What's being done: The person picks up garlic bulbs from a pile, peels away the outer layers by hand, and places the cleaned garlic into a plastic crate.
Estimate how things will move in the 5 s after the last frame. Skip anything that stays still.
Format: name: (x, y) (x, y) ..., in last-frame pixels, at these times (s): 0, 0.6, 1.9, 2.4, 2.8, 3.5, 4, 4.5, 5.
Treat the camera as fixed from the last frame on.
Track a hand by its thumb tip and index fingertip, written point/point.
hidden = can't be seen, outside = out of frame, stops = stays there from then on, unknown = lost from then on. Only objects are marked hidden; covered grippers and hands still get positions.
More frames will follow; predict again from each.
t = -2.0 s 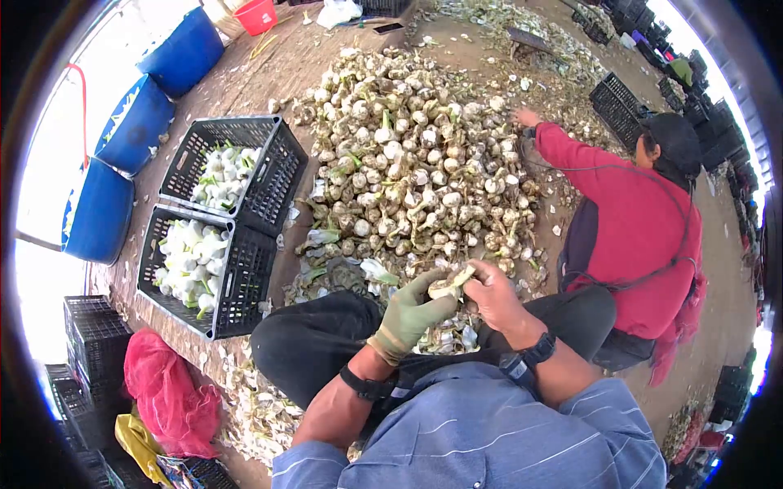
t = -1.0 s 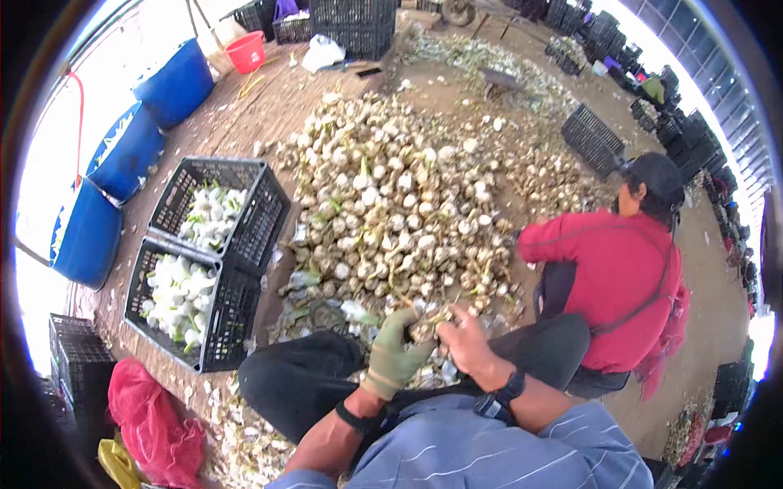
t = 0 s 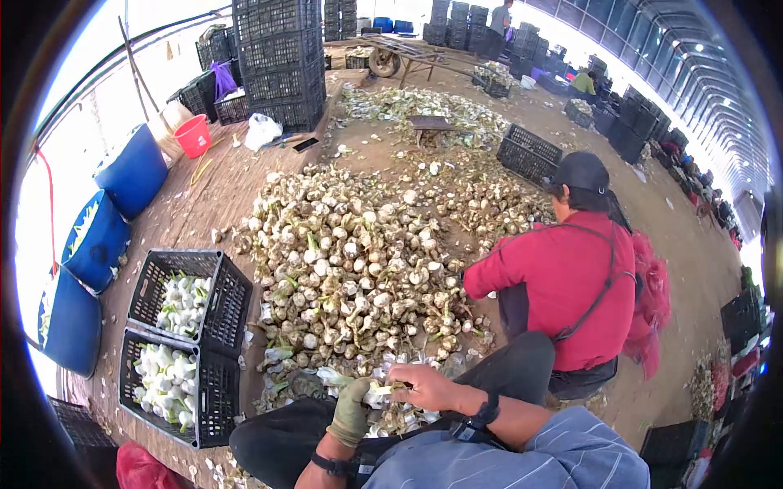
garlic bulb: (379, 394) (389, 397) (381, 397) (384, 394) (390, 380) (389, 388) stops
left hand: (364, 381)/(380, 385) (375, 391)/(391, 393) (387, 397)/(389, 392) (391, 398)/(393, 398) (384, 391)/(389, 373) (399, 394)/(389, 372) (399, 399)/(390, 376) (397, 398)/(388, 375) (395, 395)/(385, 372)
right hand: (390, 395)/(388, 383) (398, 390)/(392, 385) (401, 397)/(393, 388) (400, 406)/(401, 393) (404, 385)/(402, 384) (397, 388)/(400, 375) (400, 391)/(403, 385) (405, 379)/(406, 382) (404, 383)/(411, 381)

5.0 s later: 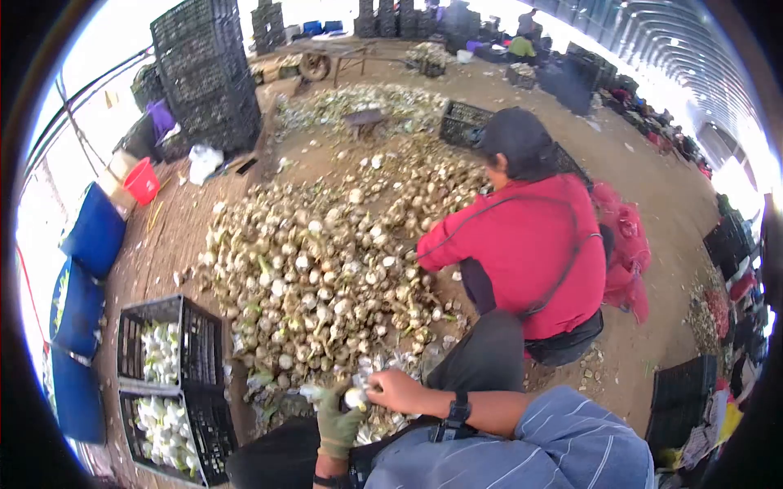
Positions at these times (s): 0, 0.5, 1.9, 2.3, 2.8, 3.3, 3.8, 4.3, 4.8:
garlic bulb: (355, 397) (340, 399) (354, 400) (357, 396) (353, 392) (350, 394) (347, 394) (324, 398) (306, 397)
left hand: (363, 404)/(348, 383) (333, 404)/(338, 377) (353, 407)/(348, 387) (354, 406)/(349, 392) (343, 400)/(339, 384) (334, 388)/(348, 388) (337, 394)/(340, 384) (306, 395)/(326, 383) (286, 393)/(311, 383)
right hand: (368, 391)/(376, 387) (363, 385)/(363, 392) (365, 401)/(363, 390) (365, 398)/(367, 393) (359, 385)/(358, 389) (355, 386)/(354, 386) (347, 383)/(347, 385) (341, 391)/(337, 398) (357, 404)/(349, 390)

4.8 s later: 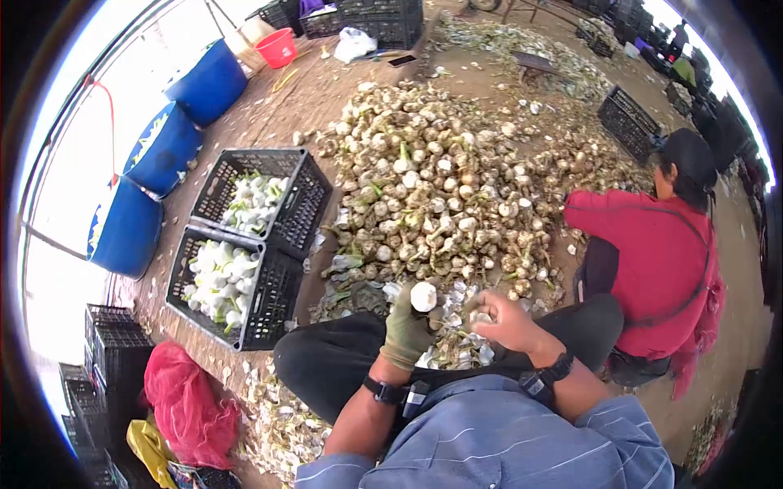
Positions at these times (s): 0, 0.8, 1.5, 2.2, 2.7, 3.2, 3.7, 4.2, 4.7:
garlic bulb: (423, 296) (297, 204) hidden hidden hidden hidden hidden hidden hidden
garlic bulb: hidden hidden hidden (489, 227) (466, 295) (464, 309) (469, 313) (458, 314) (468, 318)
left hand: (404, 283)/(435, 282) (363, 290)/(362, 287) (405, 270)/(405, 266) (448, 268)/(441, 260) (474, 311)/(460, 278) (468, 323)/(462, 289) (479, 329)/(469, 296) (443, 295)/(459, 291) (461, 318)/(470, 307)
right hand: (475, 324)/(469, 306) (386, 217)/(384, 205) (520, 243)/(530, 237) (499, 230)/(498, 225) (465, 295)/(466, 285) (470, 301)/(476, 297) (483, 308)/(477, 294) (474, 317)/(472, 304) (489, 300)/(487, 291)

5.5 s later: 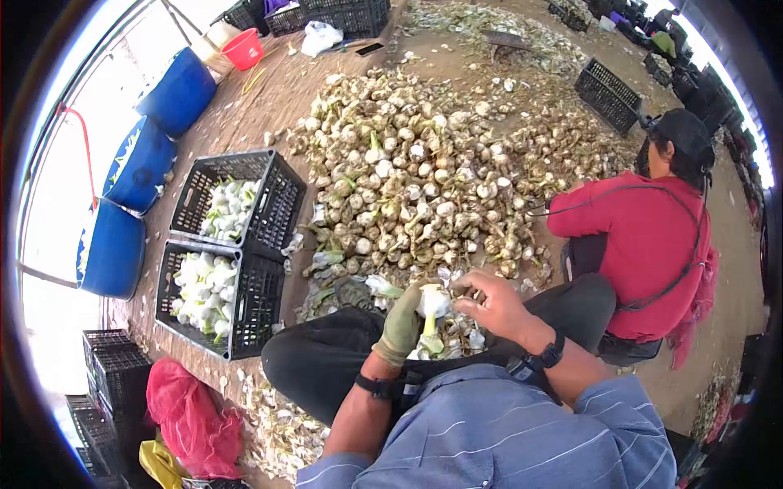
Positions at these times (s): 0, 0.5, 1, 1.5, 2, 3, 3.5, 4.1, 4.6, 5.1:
garlic bulb: (432, 303) (434, 309) (442, 318) (446, 316) (441, 313) (398, 258) hidden hidden hidden hidden
garlic bulb: hidden hidden hidden hidden hidden hidden hidden (463, 254) (419, 268) (418, 296)
left hand: (411, 286)/(436, 284) (437, 312)/(441, 298) (442, 327)/(446, 303) (453, 326)/(450, 301) (454, 326)/(440, 297) (386, 290)/(393, 296) (399, 292)/(398, 286) (422, 278)/(419, 277) (421, 282)/(397, 266) (430, 308)/(414, 278)
right hand: (457, 307)/(460, 288) (454, 307)/(456, 297) (471, 281)/(471, 274) (460, 294)/(464, 288) (463, 292)/(465, 283) (393, 251)/(396, 244) (438, 272)/(442, 271) (463, 262)/(466, 246) (424, 267)/(417, 260) (427, 289)/(428, 280)

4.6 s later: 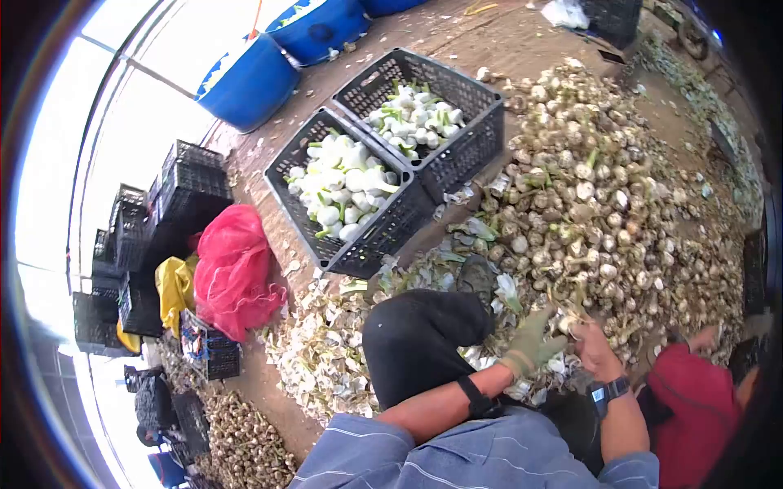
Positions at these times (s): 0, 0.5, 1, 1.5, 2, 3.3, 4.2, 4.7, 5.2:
garlic bulb: (569, 323) (560, 359) (561, 361) (569, 372) stops
left hand: (564, 340)/(553, 306) (563, 381)/(571, 343) (564, 378)/(567, 350) (562, 388)/(576, 361) (562, 384)/(574, 354) (563, 390)/(577, 371) (573, 370)/(587, 361) (567, 370)/(580, 351) (561, 374)/(583, 357)
right hand: (572, 326)/(568, 310) (570, 358)/(573, 347) (568, 365)/(569, 349) (574, 373)/(584, 350) (572, 371)/(579, 355) (574, 391)/(579, 371) (596, 390)/(595, 378) (584, 390)/(590, 379) (588, 372)/(585, 367)

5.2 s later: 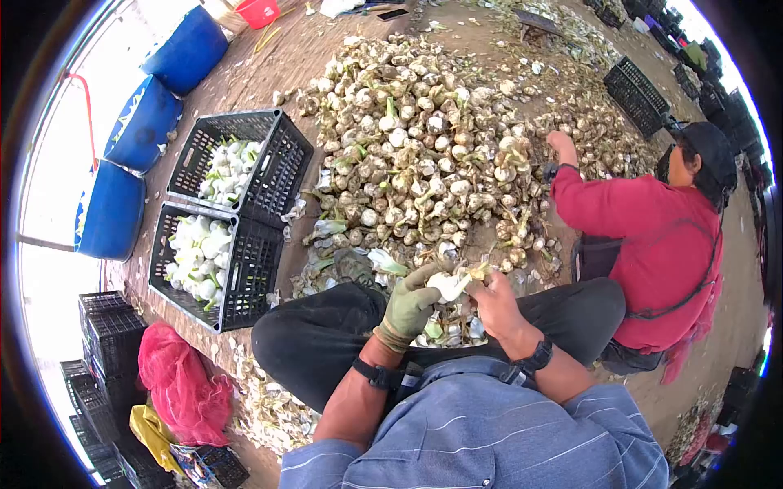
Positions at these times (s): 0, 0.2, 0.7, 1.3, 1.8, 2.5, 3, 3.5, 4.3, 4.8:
garlic bulb: (447, 287) (444, 301) (442, 294) (436, 277) (426, 287) (440, 294) (441, 291) (214, 152) hidden hidden
garlic bulb: hidden hidden hidden hidden hidden hidden hidden hidden (425, 232) (452, 263)
left hand: (435, 295)/(449, 268) (436, 304)/(449, 283) (431, 289)/(438, 277) (423, 283)/(433, 265) (413, 277)/(430, 267) (430, 298)/(431, 283) (431, 299)/(431, 282) (224, 180)/(257, 175) (380, 209)/(370, 194) (456, 291)/(447, 255)
right hand: (465, 278)/(461, 275) (490, 250)/(483, 244) (458, 298)/(459, 282) (451, 296)/(455, 290) (478, 289)/(467, 276) (453, 293)/(455, 285) (455, 288)/(456, 286) (484, 272)/(490, 269) (426, 235)/(421, 232) (455, 269)/(449, 256)

